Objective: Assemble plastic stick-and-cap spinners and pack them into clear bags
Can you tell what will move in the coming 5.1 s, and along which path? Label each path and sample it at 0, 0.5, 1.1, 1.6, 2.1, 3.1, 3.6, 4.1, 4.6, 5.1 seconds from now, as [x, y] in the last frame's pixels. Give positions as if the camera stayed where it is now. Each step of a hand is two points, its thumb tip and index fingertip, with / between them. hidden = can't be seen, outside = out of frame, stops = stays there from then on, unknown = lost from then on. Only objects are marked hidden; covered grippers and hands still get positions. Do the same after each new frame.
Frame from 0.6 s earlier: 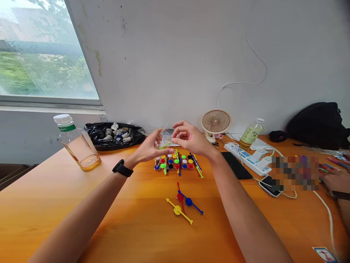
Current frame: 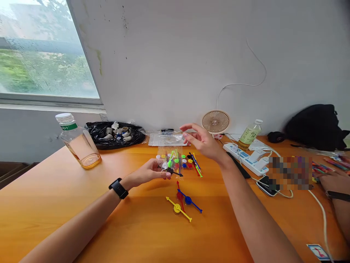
clear plastic zip bag: [171, 157] [160, 166] [162, 173] [162, 173] [164, 171] stops
blue arrow spinner: [188, 199] [188, 199] [188, 199] [193, 203] [195, 176] [166, 159] [170, 163] [173, 172] [173, 175] [172, 177]
left hand: [173, 175]/[174, 173] [170, 178]/[169, 172] [171, 180]/[169, 179] [170, 181]/[170, 172] [171, 183]/[170, 163] [173, 183]/[172, 166] [172, 184]/[171, 165] [172, 183]/[171, 165] [173, 185]/[172, 168] [172, 180]/[172, 165]
right hand: [183, 135]/[180, 131] [175, 190]/[178, 189] [187, 189]/[184, 184] [191, 199]/[195, 193] [194, 179]/[192, 176] [171, 151]/[170, 154] [174, 157]/[177, 163] [169, 153]/[172, 157] [191, 196]/[183, 202] [190, 197]/[189, 200]

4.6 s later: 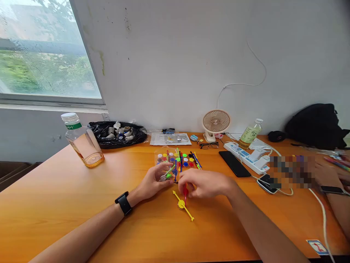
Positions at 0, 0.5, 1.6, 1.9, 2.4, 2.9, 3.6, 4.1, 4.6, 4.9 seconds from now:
red arrow spinner: [186, 192] [186, 194] [163, 169] [165, 158] [167, 144] [160, 167] [164, 174] [167, 177] [164, 176] [166, 179]
yellow arrow spinner: [181, 204] [181, 204] [181, 204] [181, 204] [181, 204] [181, 204] [169, 210] [185, 156] [163, 159] [159, 170]
left hand: [175, 182]/[174, 166] [174, 177]/[173, 163] [176, 181]/[172, 169] [176, 181]/[172, 162] [175, 182]/[173, 163] [173, 176]/[169, 164] [173, 176]/[171, 164] [177, 182]/[176, 171] [174, 179]/[173, 167] [174, 179]/[173, 170]
right hand: [193, 193]/[185, 199] [192, 194]/[191, 197] [158, 157]/[160, 166] [169, 144]/[165, 152] [171, 141]/[167, 143] [160, 155]/[160, 161] [176, 209]/[173, 212] [183, 159]/[182, 159] [169, 156]/[162, 161] [162, 163]/[159, 170]

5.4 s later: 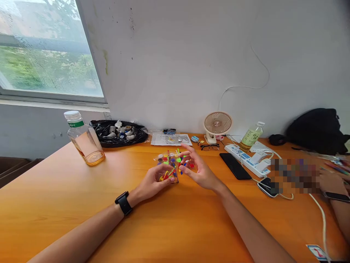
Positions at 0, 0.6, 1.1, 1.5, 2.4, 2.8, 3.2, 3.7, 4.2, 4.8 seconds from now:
clear plastic zip bag: [168, 171] [174, 187] [173, 185] [173, 182] [172, 188] stops
red arrow spinner: [169, 185] [172, 191] [171, 188] [170, 185] [169, 191] [170, 192] [168, 192] [170, 187] stops
yellow arrow spinner: [166, 176] [167, 192] [166, 189] [165, 186] [164, 191] [165, 192] [163, 191] [165, 188] stops
left hand: [176, 179]/[175, 171] [171, 169]/[171, 168] [166, 167]/[168, 164] [167, 167]/[167, 165] [169, 169]/[169, 169] [168, 166]/[170, 169] [170, 171]/[169, 170] [166, 169]/[168, 167] [168, 171]/[168, 169] [169, 172]/[166, 169]
right hand: [181, 167]/[181, 146] [181, 167]/[179, 165] [184, 166]/[180, 164] [185, 163]/[180, 163] [178, 169]/[176, 167] stops

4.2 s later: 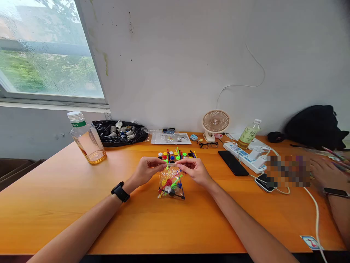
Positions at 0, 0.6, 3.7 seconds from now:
clear plastic zip bag: [171, 182] [171, 182] [130, 149]
left hand: [167, 167]/[167, 166] [168, 168]/[166, 166] [134, 158]/[134, 156]

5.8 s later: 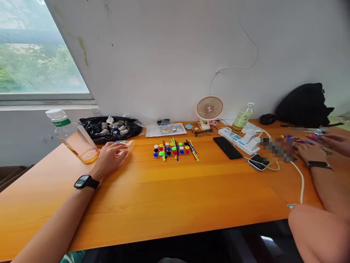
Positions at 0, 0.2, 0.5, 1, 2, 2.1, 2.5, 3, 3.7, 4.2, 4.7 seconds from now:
clear plastic zip bag: [125, 146] [126, 147] [124, 147] [117, 149] stops
green round cap: [161, 153] [161, 153] [161, 153] [161, 153] [161, 153] [161, 153] [163, 154] [164, 155] [161, 162] [162, 169] [162, 169]
left hand: [128, 152]/[129, 149] [128, 151]/[129, 149] [128, 151]/[129, 149] [142, 154]/[144, 151] [155, 159]/[161, 156] [155, 158]/[163, 152] [159, 162]/[167, 157] [160, 162]/[167, 158] [162, 164]/[165, 160] [156, 158]/[157, 156] [159, 161]/[162, 152]

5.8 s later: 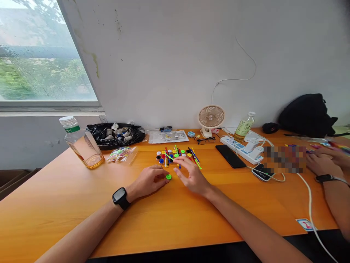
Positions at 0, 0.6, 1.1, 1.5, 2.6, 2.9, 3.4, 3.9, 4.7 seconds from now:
green arrow stick: [171, 159] [171, 171] [176, 176] [175, 177] stops
left hand: [170, 180]/[171, 178] [169, 175]/[168, 166] [173, 180]/[176, 179] [174, 183]/[174, 182] [157, 164]/[160, 161] stops
right hand: [176, 169]/[172, 163] [179, 166]/[180, 163] [179, 175]/[177, 174] [179, 176]/[176, 175] [182, 159]/[184, 166] [185, 158]/[186, 164] [183, 161]/[185, 166] [181, 162]/[182, 166] [168, 158]/[169, 158]

